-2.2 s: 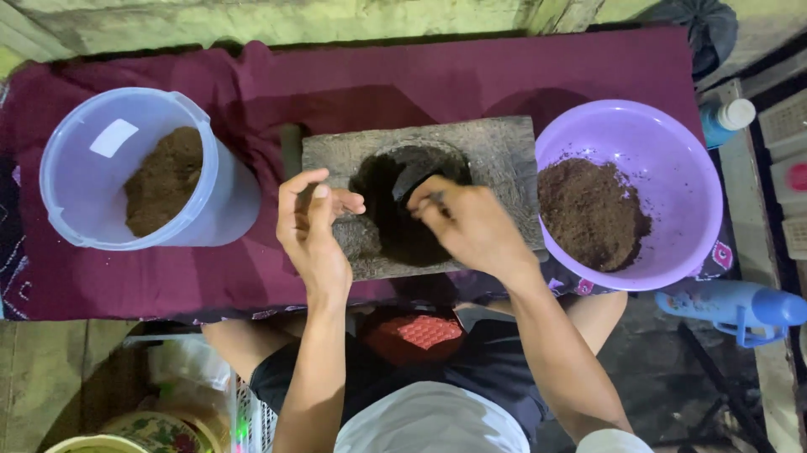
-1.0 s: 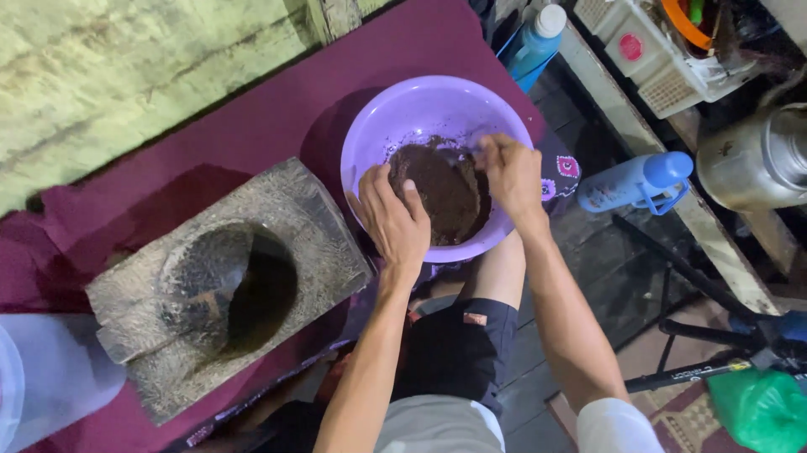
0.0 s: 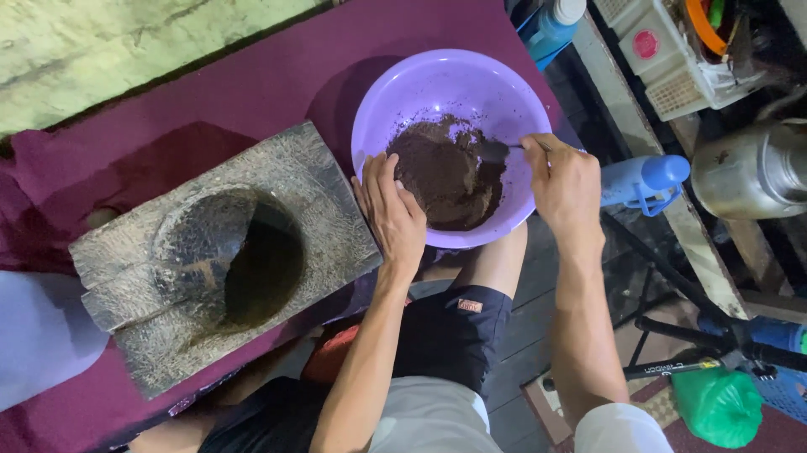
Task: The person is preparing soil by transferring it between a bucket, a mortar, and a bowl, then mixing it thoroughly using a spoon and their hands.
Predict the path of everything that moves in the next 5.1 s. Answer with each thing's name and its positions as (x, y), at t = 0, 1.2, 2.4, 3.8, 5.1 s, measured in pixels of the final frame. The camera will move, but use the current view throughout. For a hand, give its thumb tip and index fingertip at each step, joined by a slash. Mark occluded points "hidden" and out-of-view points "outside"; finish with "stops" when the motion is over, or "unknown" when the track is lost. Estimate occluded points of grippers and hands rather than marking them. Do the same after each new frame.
metal spoon: (509, 148) (483, 202) (482, 191) (494, 154) (221, 271)
left hand: (395, 182)/(395, 156) (384, 194)/(393, 160) (388, 196)/(396, 159) (333, 143)/(391, 116) (84, 302)/(89, 288)
right hand: (528, 140)/(525, 146) (506, 186)/(480, 195) (511, 174)/(489, 185) (574, 108)/(525, 138) (218, 278)/(206, 278)

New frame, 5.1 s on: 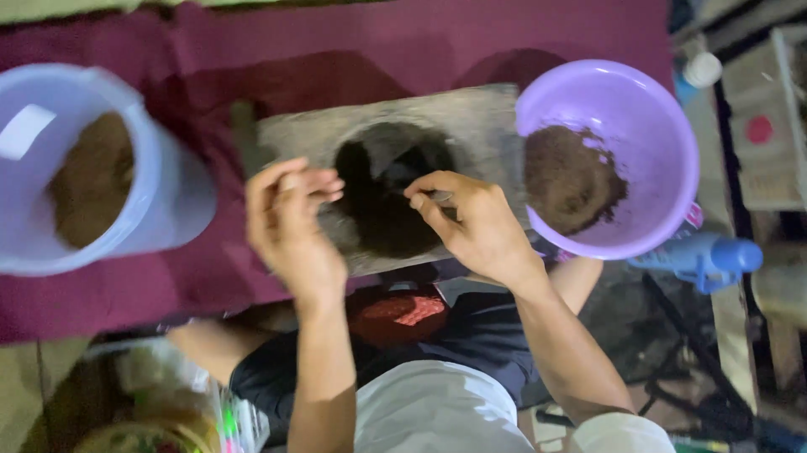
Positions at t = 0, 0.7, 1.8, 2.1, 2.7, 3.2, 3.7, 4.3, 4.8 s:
metal spoon: (422, 193) (677, 158) (625, 150) (603, 159) (617, 205) (658, 172) (631, 194) (598, 203) (603, 210)
left hand: (295, 176)/(299, 165) (620, 270)/(632, 254) (603, 229)/(569, 179) (615, 249)/(574, 180) (605, 256)/(567, 180) (601, 261)/(568, 177) (600, 260)/(567, 177) (591, 257)/(559, 177) (593, 257)/(559, 174)
right hand: (419, 198)/(405, 194) (697, 161)/(692, 163) (653, 171)/(640, 150) (612, 184)/(603, 159) (620, 213)/(621, 208) (670, 193)/(663, 189) (641, 213)/(634, 196) (614, 221)/(614, 219) (620, 226)/(619, 226)

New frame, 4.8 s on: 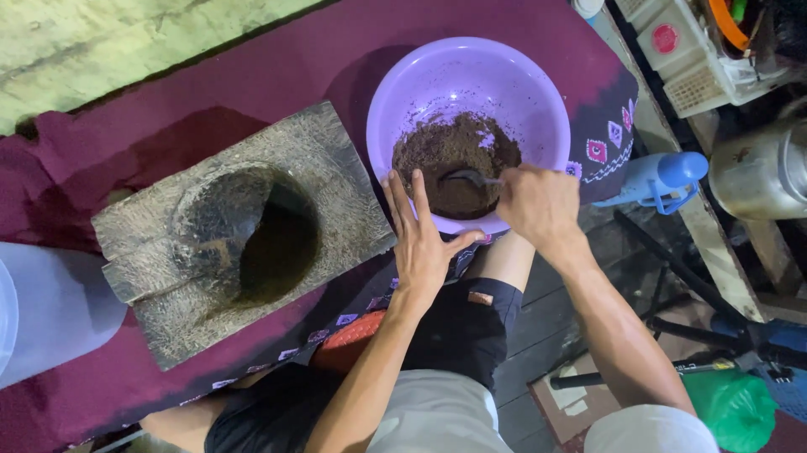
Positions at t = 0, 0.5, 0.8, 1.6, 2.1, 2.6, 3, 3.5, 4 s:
metal spoon: (492, 181) (495, 199) (495, 198) (524, 174) (540, 145) (516, 135) (391, 147) (267, 197) (261, 202)
left hand: (481, 234)/(413, 168) (481, 234)/(412, 168) (480, 234)/(415, 168) (482, 228)/(430, 180) (417, 134)/(446, 114) (395, 125)/(446, 97) (254, 155)/(299, 122) (128, 266)/(111, 247) (138, 270)/(149, 254)
right hand: (511, 192)/(512, 192) (513, 199)/(513, 207) (516, 199)/(513, 202) (544, 169)/(531, 168) (567, 135)/(550, 135) (555, 119)/(530, 128) (422, 123)/(409, 134) (310, 198)/(290, 199) (283, 202)/(282, 205)

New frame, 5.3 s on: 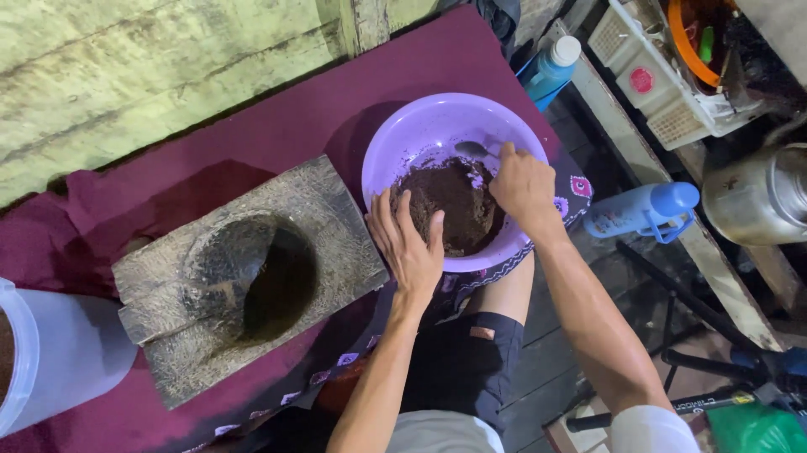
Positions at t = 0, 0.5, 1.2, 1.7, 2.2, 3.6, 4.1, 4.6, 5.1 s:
metal spoon: (492, 155) (458, 158) (433, 159) (463, 159) (479, 192) (496, 213) (504, 193) (471, 195) (335, 226)
left hand: (443, 213)/(407, 192) (415, 231)/(386, 205) (406, 226)/(384, 206) (400, 226)/(384, 205) (390, 226)/(384, 201) (418, 211)/(399, 186) (396, 167)/(424, 156) (360, 174)/(405, 155) (202, 236)/(236, 195)
right hand: (506, 176)/(506, 161) (472, 158)/(465, 155) (434, 159)/(433, 160) (476, 158)/(471, 156) (495, 202)/(497, 197) (510, 211)/(507, 209) (524, 187)/(517, 186) (499, 181)/(488, 186) (353, 208)/(352, 202)

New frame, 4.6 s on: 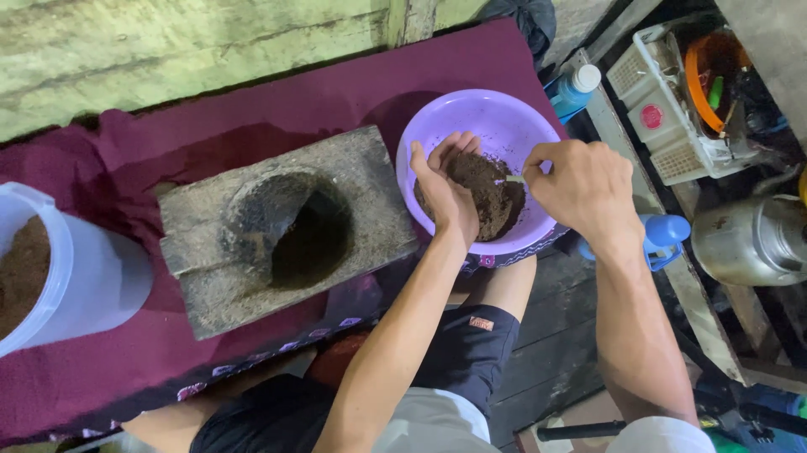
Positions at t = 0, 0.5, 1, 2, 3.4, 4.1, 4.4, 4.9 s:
metal spoon: (514, 179) (392, 183) (304, 204) (300, 199) (294, 227) (286, 229) (285, 217) (286, 232)
left hand: (414, 144)/(456, 134) (267, 173)/(302, 141) (198, 233)/(210, 217) (187, 235)/(208, 228) (184, 240)/(203, 230) stops
right hand: (545, 168)/(531, 172) (416, 167)/(412, 164) (340, 207)/(337, 203) (321, 207)/(316, 201) (304, 229)/(302, 228) (296, 229)/(295, 229) (294, 220)/(295, 222) (304, 241)/(302, 236)

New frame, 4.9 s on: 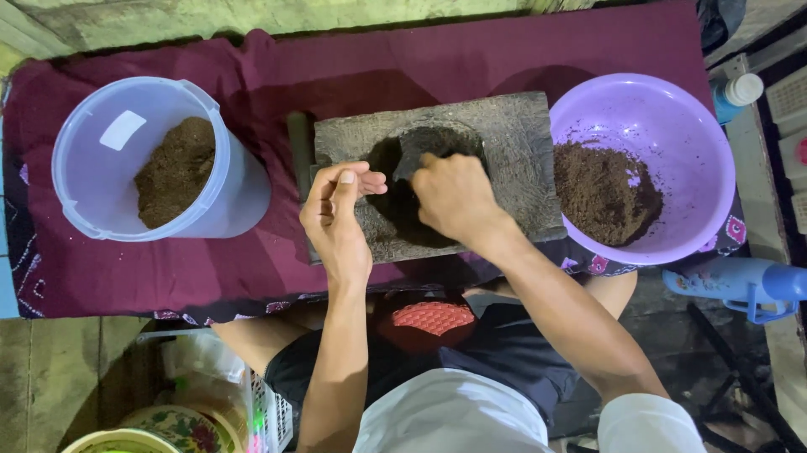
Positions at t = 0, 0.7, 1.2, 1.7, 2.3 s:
metal spoon: (415, 186) (434, 209) (459, 211) (466, 209) (467, 185)
right hand: (431, 199)/(428, 193) (440, 209)/(447, 209) (463, 208)/(462, 210) (475, 212)/(466, 215) (491, 183)/(474, 175)

